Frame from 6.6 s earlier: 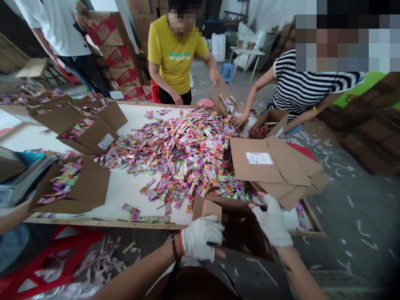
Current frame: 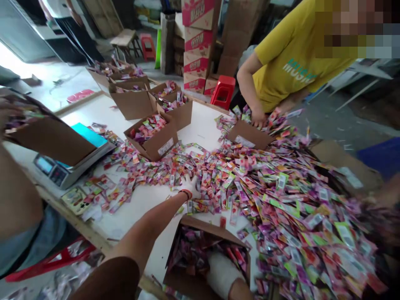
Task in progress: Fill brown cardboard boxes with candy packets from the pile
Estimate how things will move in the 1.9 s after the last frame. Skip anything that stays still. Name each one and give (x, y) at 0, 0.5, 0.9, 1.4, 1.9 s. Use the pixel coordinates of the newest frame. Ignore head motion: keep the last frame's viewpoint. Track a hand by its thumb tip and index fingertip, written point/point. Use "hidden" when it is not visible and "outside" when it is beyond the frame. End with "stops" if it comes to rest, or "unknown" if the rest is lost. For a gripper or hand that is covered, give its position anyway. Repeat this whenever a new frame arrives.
handful of candy packets: (191, 192) (190, 182) (235, 278) hidden hidden
left hand: (202, 192)/(199, 174) (196, 178)/(196, 171) (213, 274)/(220, 251) (179, 222)/(181, 221) (177, 208)/(178, 206)
right hand: (208, 271)/(201, 255) (211, 271)/(204, 251) (258, 281)/(248, 260) (210, 271)/(207, 259) (252, 276)/(247, 258)

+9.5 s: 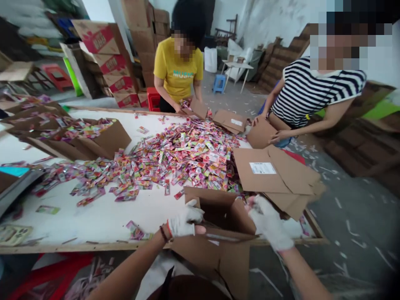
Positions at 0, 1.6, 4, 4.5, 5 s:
brown cardboard box: (219, 221) (189, 198) (126, 205) (129, 204) (133, 196)

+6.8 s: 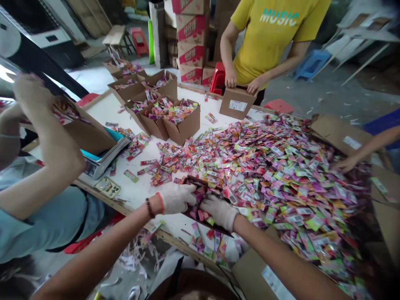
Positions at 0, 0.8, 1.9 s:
left hand: (193, 206)/(196, 205) (169, 195)/(168, 194) (157, 194)/(159, 193)
right hand: (208, 213)/(200, 209) (220, 208)/(216, 208) (248, 229)/(245, 226)

